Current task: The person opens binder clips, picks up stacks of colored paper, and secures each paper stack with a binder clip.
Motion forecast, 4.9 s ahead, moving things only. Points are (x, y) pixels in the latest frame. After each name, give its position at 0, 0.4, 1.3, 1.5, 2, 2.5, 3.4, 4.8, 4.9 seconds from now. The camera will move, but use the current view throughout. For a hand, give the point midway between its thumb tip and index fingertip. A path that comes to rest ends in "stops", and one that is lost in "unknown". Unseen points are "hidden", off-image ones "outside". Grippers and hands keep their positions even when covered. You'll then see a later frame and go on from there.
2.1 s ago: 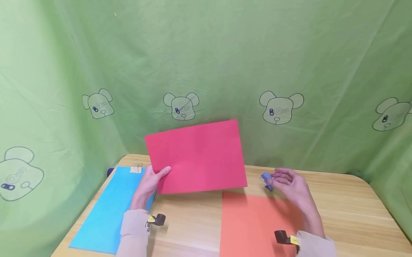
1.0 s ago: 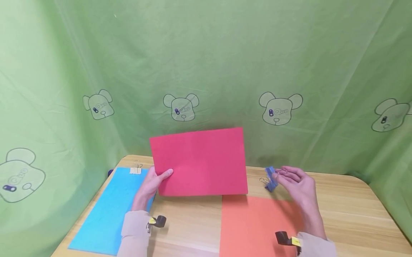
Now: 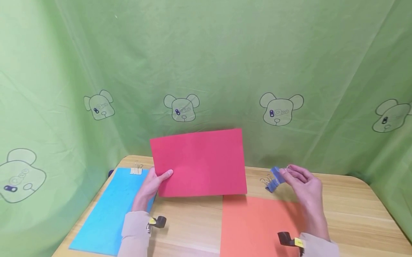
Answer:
red paper stack: (200, 163) (200, 164) (201, 166) (201, 166) (202, 166) (203, 167) (206, 171) stops
blue binder clip: (277, 174) (283, 174) (271, 176) (270, 176) (269, 172) (265, 170) (261, 173) (258, 175) (258, 175)
right hand: (292, 167) (298, 164) (287, 172) (286, 172) (286, 172) (283, 171) (280, 173) (275, 174) (275, 173)

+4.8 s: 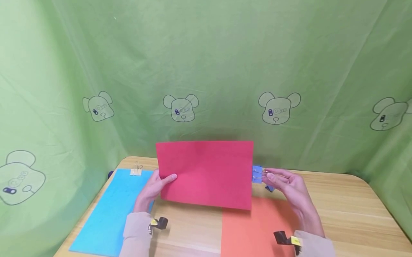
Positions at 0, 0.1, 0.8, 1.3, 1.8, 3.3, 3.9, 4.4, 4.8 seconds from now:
red paper stack: (205, 173) (205, 173) (205, 173) (207, 174) (208, 174) (208, 174) (210, 193) (212, 201) (207, 211)
blue binder clip: (257, 174) (258, 174) (258, 175) (255, 174) (252, 174) (250, 172) (246, 177) (245, 179) (236, 182)
left hand: (188, 174) (188, 174) (189, 174) (189, 174) (190, 174) (191, 176) (185, 178) (189, 186) (197, 191)
right hand: (275, 172) (275, 172) (275, 173) (272, 172) (270, 172) (269, 169) (263, 169) (261, 170) (251, 172)

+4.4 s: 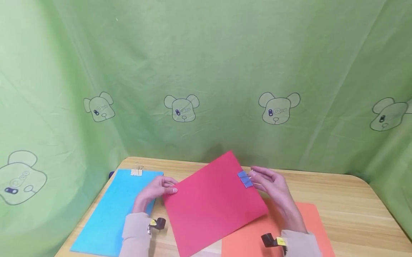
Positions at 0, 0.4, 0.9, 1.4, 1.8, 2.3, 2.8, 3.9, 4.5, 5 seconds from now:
red paper stack: (212, 201) (208, 211) (203, 217) (201, 219) (197, 216) (188, 213) stops
blue binder clip: (245, 179) (236, 183) (226, 188) (223, 191) (216, 183) (198, 172) (192, 171) stops
blue binder clip: (273, 185) (273, 185) (273, 185) (273, 185) (273, 185) (273, 185) (273, 185) (275, 188) (272, 188) (279, 190)
left hand: (190, 187) (197, 191) (203, 192) (208, 192) (202, 186) (187, 180) (180, 179) (177, 184) (206, 186) (236, 196)
right hand: (261, 170) (251, 172) (241, 176) (236, 180) (251, 173) (277, 170) (279, 174) (277, 180) (281, 181) (288, 181)

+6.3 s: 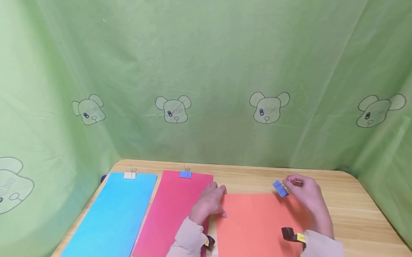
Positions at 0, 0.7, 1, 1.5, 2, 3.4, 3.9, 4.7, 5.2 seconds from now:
orange paper stack: (263, 226) (259, 222) (257, 211) (251, 196) (232, 177) (210, 171) (208, 170) (207, 165) (207, 165)
blue binder clip: (281, 188) (284, 185) (290, 174) (315, 167) (305, 174) (284, 189) (281, 185) (279, 183) (279, 181)
left hand: (236, 205) (232, 196) (230, 180) (221, 168) (202, 157) (185, 159) (186, 163) (190, 172) (190, 173)
right hand: (292, 181) (297, 176) (306, 169) (335, 162) (321, 166) (295, 179) (293, 178) (291, 173) (293, 171)

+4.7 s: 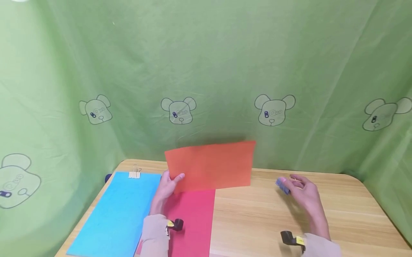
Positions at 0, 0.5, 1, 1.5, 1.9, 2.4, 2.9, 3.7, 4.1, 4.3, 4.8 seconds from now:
orange paper stack: (211, 166) (211, 166) (211, 169) (212, 172) (214, 177) (216, 177) (219, 178) (222, 178) (224, 176) stops
blue binder clip: (283, 186) (283, 183) (284, 183) (283, 183) (282, 180) (278, 175) (275, 173) (270, 172) (267, 170) stops
left hand: (194, 173) (194, 174) (195, 174) (195, 175) (194, 178) (196, 179) (200, 179) (202, 179) (204, 179) stops
right hand: (295, 175) (297, 174) (298, 173) (297, 174) (298, 174) (296, 170) (295, 169) (289, 169) (286, 166) stops

